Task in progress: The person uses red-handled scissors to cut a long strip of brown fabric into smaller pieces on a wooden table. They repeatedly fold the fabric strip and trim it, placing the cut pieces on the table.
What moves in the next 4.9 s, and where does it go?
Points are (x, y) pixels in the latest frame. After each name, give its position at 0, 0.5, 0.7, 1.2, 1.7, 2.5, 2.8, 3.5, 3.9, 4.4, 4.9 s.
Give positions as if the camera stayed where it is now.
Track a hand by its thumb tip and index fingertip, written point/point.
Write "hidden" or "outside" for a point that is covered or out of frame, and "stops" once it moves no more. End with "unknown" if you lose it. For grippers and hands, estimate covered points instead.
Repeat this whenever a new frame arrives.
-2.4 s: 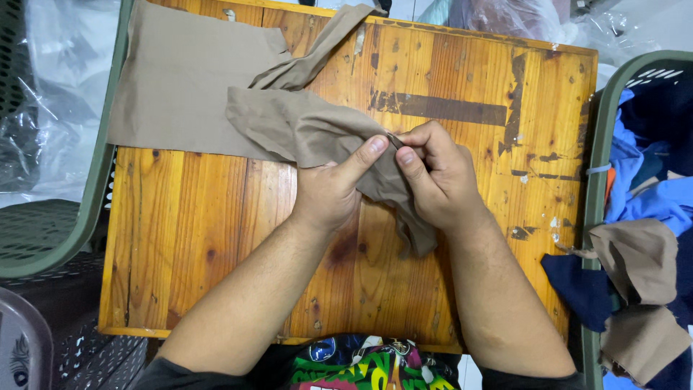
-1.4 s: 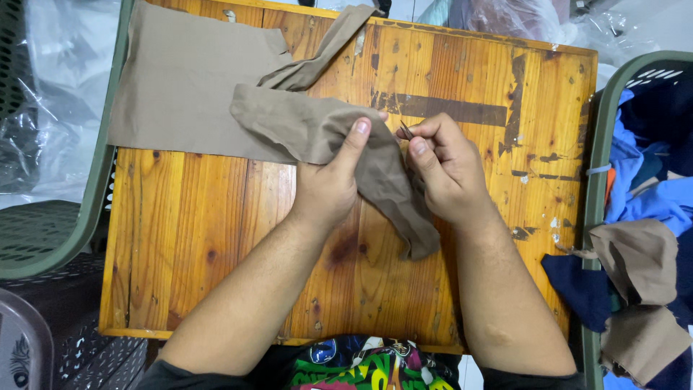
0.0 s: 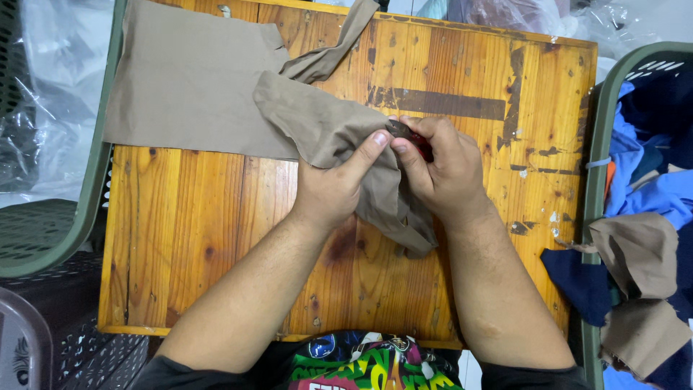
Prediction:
long brown fabric strip: (338, 132) (338, 130) (344, 125) (351, 129) (359, 132) (369, 134) (379, 130) (354, 118) (353, 119) (357, 125) (358, 128)
small red-handled scissors: (410, 135) (413, 134) (418, 129) (416, 135) (414, 141) (432, 129) (434, 135) (428, 118) (426, 129) (416, 149) (411, 149)
left hand: (384, 139)/(374, 112) (383, 140)/(370, 111) (389, 135)/(371, 99) (391, 148)/(378, 102) (389, 153)/(385, 102) (408, 161)/(398, 104) (395, 146)/(394, 120) (374, 131)/(346, 97) (379, 139)/(353, 106) (385, 147)/(358, 108) (381, 148)/(357, 107)
right hand: (398, 143)/(409, 129) (404, 134)/(410, 126) (414, 132)/(414, 123) (407, 139)/(410, 128) (406, 141)/(406, 127) (419, 133)/(412, 128) (400, 141)/(409, 138) (438, 118)/(412, 106) (424, 136)/(420, 110) (394, 153)/(396, 133) (395, 151)/(394, 135)

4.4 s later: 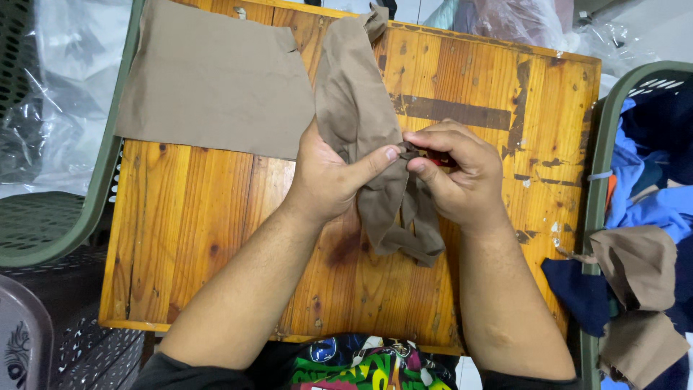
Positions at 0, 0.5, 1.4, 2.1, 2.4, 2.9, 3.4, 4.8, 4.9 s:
long brown fabric strip: (369, 130) (370, 132) (383, 136) (373, 129) (376, 136) (379, 138) (378, 138) (373, 134) (373, 135)
small red-handled scissors: (427, 155) (422, 155) (436, 141) (429, 142) (429, 147) (431, 150) (424, 148) (417, 152) (417, 151)
left hand: (396, 152)/(371, 114) (393, 153)/(370, 113) (392, 148)/(388, 131) (385, 143)/(364, 108) (391, 155)/(373, 115) (400, 158)/(383, 120) (398, 156)/(382, 119) (392, 145)/(375, 108) (393, 145)/(376, 107)
right hand: (405, 159)/(407, 139) (407, 156)/(405, 141) (426, 150)/(421, 126) (424, 147)/(418, 129) (421, 156)/(417, 135) (420, 158)/(414, 133) (414, 154)/(411, 134) (407, 155)/(406, 138) (408, 154)/(406, 140)

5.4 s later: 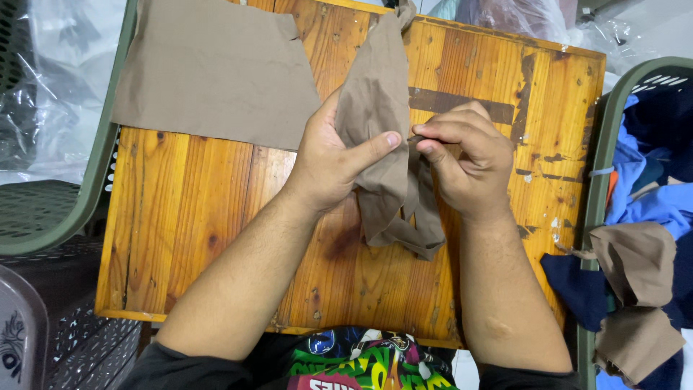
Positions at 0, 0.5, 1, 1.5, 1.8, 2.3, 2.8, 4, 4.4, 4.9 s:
long brown fabric strip: (379, 125) (386, 130) (388, 130) (389, 131) (390, 131) (392, 137) (391, 137) (384, 125) (384, 125) (378, 126)
small red-handled scissors: (424, 140) (439, 134) (434, 136) (433, 139) (432, 139) (431, 146) (429, 147) (427, 140) (426, 141) (430, 137)
left hand: (396, 136)/(382, 99) (403, 149)/(390, 103) (402, 149)/(391, 103) (402, 151)/(390, 104) (403, 151)/(392, 104) (401, 157)/(397, 113) (400, 158)/(396, 110) (400, 134)/(400, 119) (397, 135)/(397, 123) (394, 138)/(387, 115)
right hand: (416, 140)/(417, 130) (424, 140)/(424, 118) (423, 143)/(423, 124) (422, 143)/(421, 129) (427, 141)/(426, 129) (420, 154)/(421, 133) (419, 151)/(421, 137) (416, 145)/(415, 129) (414, 145)/(414, 128) (428, 140)/(423, 129)

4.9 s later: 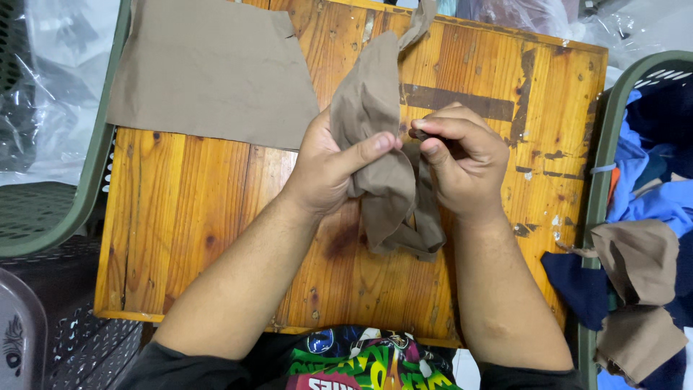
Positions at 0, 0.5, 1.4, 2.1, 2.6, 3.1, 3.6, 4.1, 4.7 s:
small red-handled scissors: (427, 135) (422, 149) (420, 149) (419, 152) (418, 151) (418, 151) (427, 147) (430, 134) (426, 132)
left hand: (390, 137)/(383, 113) (396, 147)/(385, 115) (392, 146)/(385, 115) (394, 151)/(390, 126) (394, 155)/(390, 130) (393, 151)/(392, 130) (395, 144)/(388, 129) (394, 134)/(385, 130) (388, 125)/(381, 124)
right hand: (424, 139)/(420, 127) (414, 152)/(411, 138) (408, 157)/(405, 136) (408, 158)/(406, 138) (406, 159)/(406, 141) (405, 156)/(404, 144) (410, 156)/(410, 133) (417, 143)/(426, 126) (404, 134)/(417, 121)

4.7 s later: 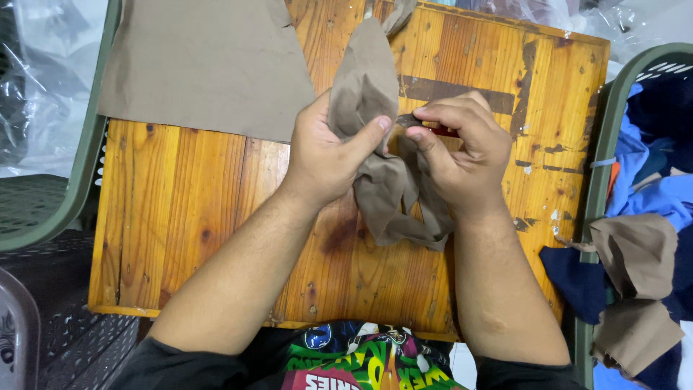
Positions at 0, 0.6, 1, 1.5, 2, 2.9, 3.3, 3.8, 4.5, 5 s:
left hand: (388, 116)/(381, 116) (391, 120)/(383, 117) (390, 120)/(381, 116) (392, 117)/(382, 119) (397, 127)/(389, 125) (387, 127)/(392, 125) (388, 126)/(393, 121) (384, 122)/(386, 120) (388, 120)/(378, 123) (388, 118)/(377, 125)

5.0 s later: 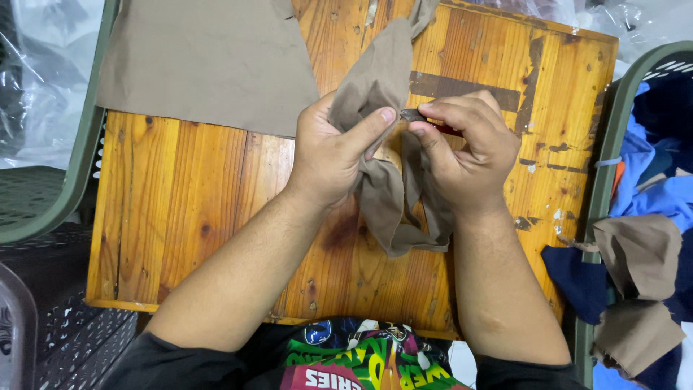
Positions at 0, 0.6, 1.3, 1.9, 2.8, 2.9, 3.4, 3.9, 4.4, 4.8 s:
left hand: (392, 113)/(381, 120) (393, 112)/(382, 117) (391, 114)/(381, 118) (391, 112)/(381, 116) (387, 103)/(373, 102) (392, 102)/(378, 99) (389, 108)/(379, 101) stops

